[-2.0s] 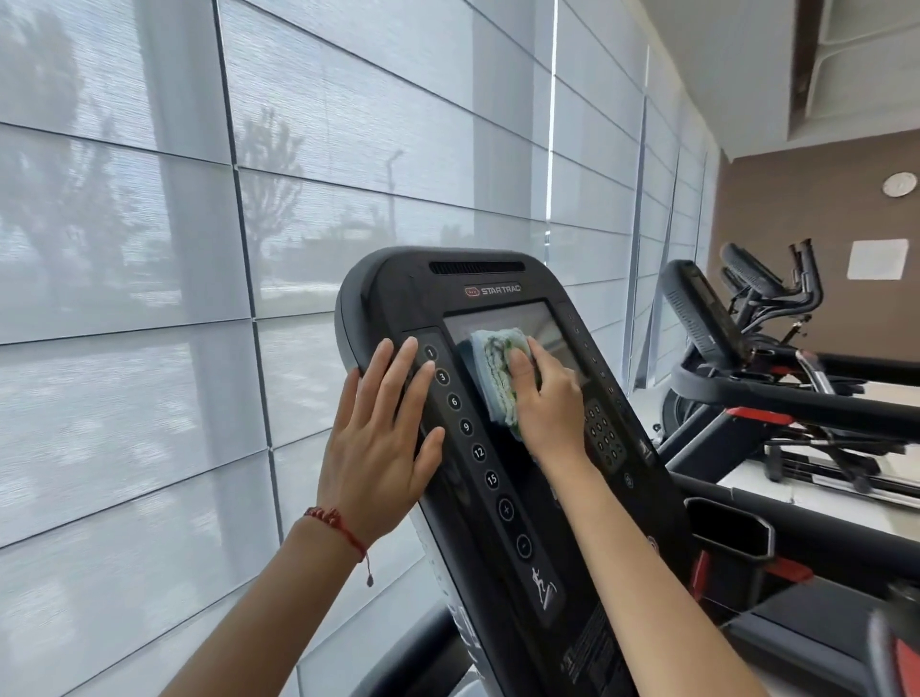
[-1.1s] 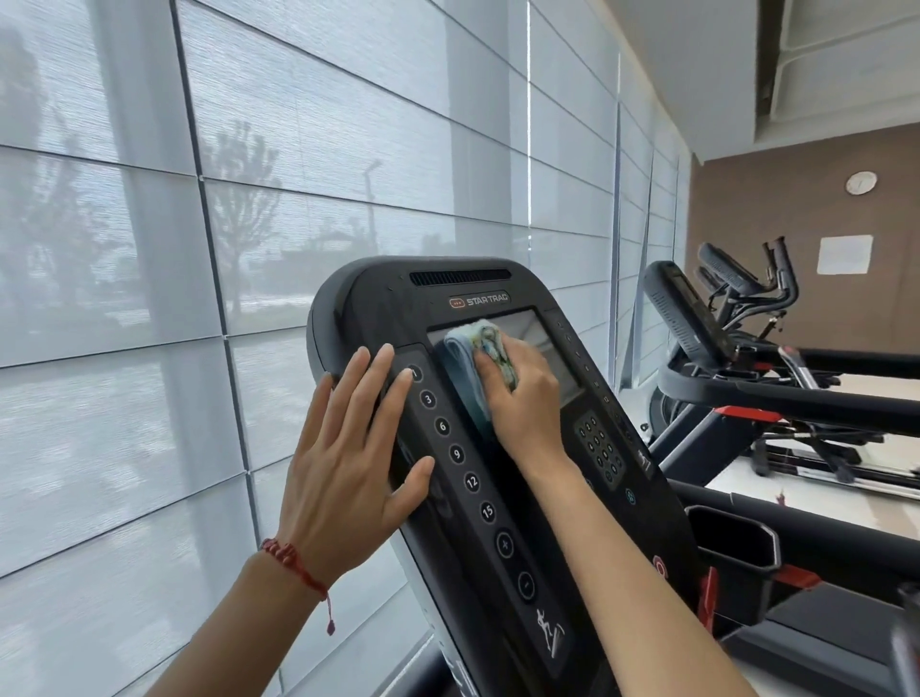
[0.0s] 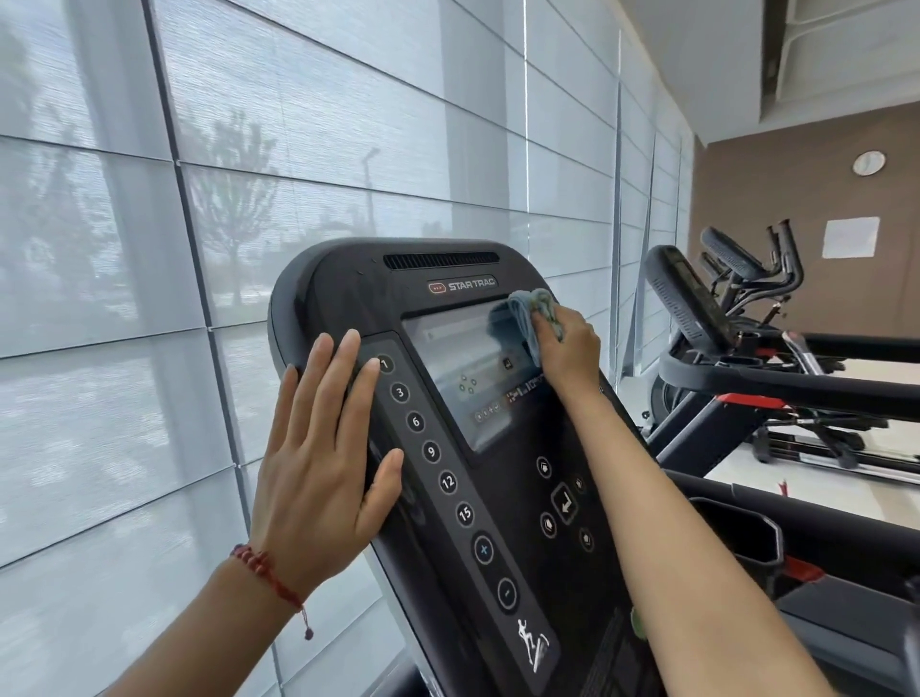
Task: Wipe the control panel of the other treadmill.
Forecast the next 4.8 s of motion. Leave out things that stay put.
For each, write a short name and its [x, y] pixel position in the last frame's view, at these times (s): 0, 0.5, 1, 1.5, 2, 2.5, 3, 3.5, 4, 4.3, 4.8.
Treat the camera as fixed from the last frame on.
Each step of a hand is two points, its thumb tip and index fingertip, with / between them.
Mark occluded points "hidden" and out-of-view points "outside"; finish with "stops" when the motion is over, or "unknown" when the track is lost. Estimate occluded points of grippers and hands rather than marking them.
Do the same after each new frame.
light blue patterned cloth: [533, 320] [456, 385] [378, 272] [378, 408] [363, 386] [433, 532] [484, 590] [569, 442] [564, 425] [602, 401] [542, 508]
left hand: [399, 425]/[368, 352] [394, 430]/[368, 352] [346, 438]/[305, 361] [328, 435]/[304, 361] [309, 372]/[314, 319] [342, 383]/[345, 324] [385, 383]/[391, 358] [398, 416]/[402, 379] [398, 419]/[400, 383] [398, 420]/[402, 385] [415, 442]/[407, 397]
right hand: [534, 311]/[538, 312] [454, 382]/[458, 357] [379, 265]/[388, 243] [387, 413]/[391, 352] [343, 389]/[389, 338] [412, 537]/[464, 470] [479, 609]/[510, 532] [568, 445]/[581, 424] [566, 431]/[567, 407] [602, 400]/[605, 399] [550, 520]/[549, 466]

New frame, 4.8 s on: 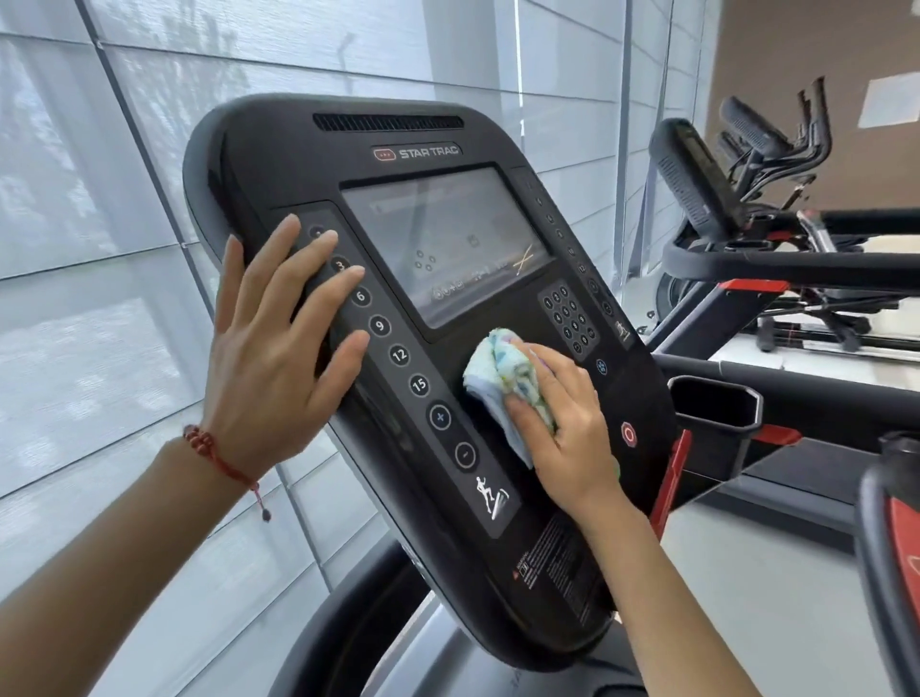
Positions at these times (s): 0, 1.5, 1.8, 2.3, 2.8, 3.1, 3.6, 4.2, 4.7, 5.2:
light blue patterned cloth: [505, 378] [638, 373] [600, 421] [616, 359] [577, 241] [520, 160] [601, 296] [539, 378] [490, 512] outside
left hand: [356, 312]/[350, 270] [424, 396]/[434, 371] [425, 395]/[433, 372] [413, 369]/[406, 335] [385, 333]/[389, 303] [379, 333]/[388, 302] [378, 334]/[387, 302] [370, 371]/[361, 309] [268, 695]/[248, 580] outside
right hand: [511, 387]/[513, 337] [636, 374]/[643, 363] [597, 428]/[608, 394] [616, 358]/[629, 342] [579, 238]/[581, 234] [517, 155]/[525, 155] [600, 296]/[602, 300] [537, 387]/[558, 345] [494, 526]/[505, 455] outside

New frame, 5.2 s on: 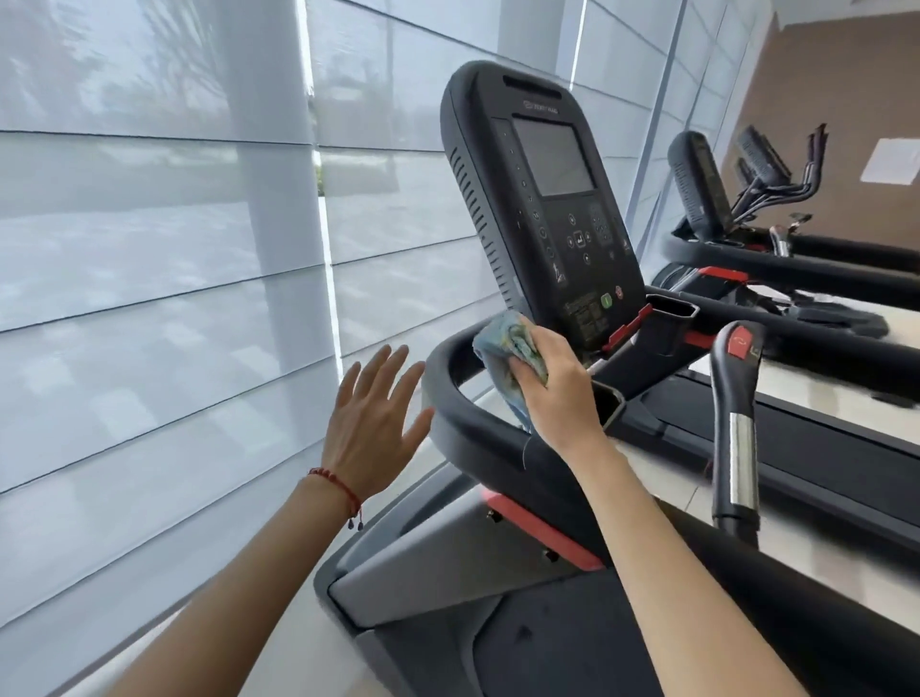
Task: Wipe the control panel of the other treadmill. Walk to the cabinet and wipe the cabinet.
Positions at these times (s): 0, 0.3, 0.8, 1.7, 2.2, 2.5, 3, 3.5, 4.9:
light blue patterned cloth: [507, 354] [515, 496] outside hidden hidden hidden hidden hidden hidden
left hand: [434, 395]/[415, 372] [427, 517]/[418, 469] outside unknown
right hand: [511, 359]/[516, 323] [516, 502]/[527, 448] outside unknown

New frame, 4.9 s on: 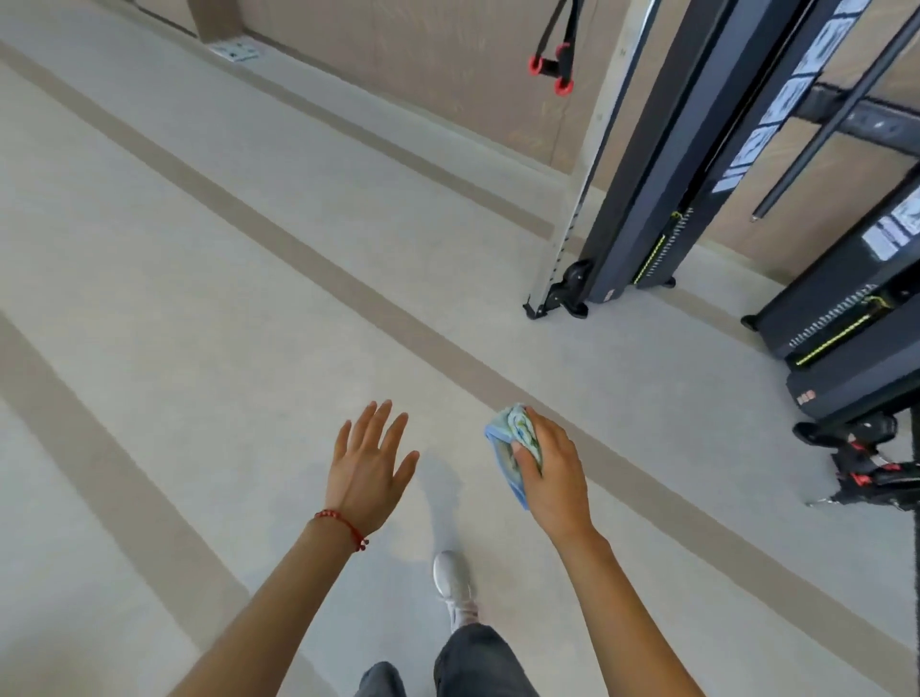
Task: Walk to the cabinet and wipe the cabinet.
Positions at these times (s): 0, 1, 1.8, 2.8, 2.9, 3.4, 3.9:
light blue patterned cloth: [512, 444] [225, 213] [138, 78] outside outside outside outside
left hand: [414, 437]/[399, 433] [148, 221]/[147, 245] [79, 78]/[79, 104] outside outside outside outside
right hand: [520, 442]/[526, 408] [224, 204]/[218, 190] [138, 71]/[133, 61] outside outside outside outside

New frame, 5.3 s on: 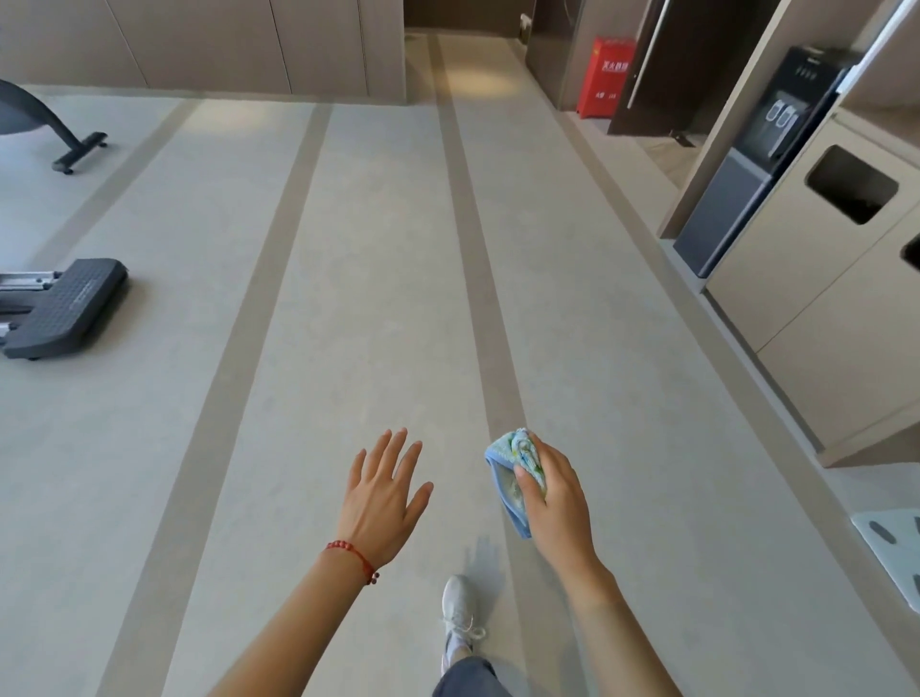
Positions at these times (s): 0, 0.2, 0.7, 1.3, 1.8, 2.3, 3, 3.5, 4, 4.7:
light blue patterned cloth: [513, 470] [517, 367] [505, 243] [529, 167] [591, 143] [653, 140] [779, 138] [869, 138] outside outside
left hand: [429, 471]/[414, 463] [443, 369]/[429, 372] [450, 225]/[441, 240] [491, 156]/[483, 173] [566, 130]/[559, 145] [638, 123]/[635, 138] [755, 131]/[747, 146] [846, 125]/[841, 137] [902, 122]/[891, 139] [908, 138]/[902, 146]
right hand: [520, 463]/[526, 432] [523, 360]/[526, 336] [510, 236]/[515, 225] [533, 161]/[540, 156] [593, 133]/[604, 139] [657, 134]/[670, 140] [788, 127]/[797, 141] [876, 131]/[888, 140] outside outside

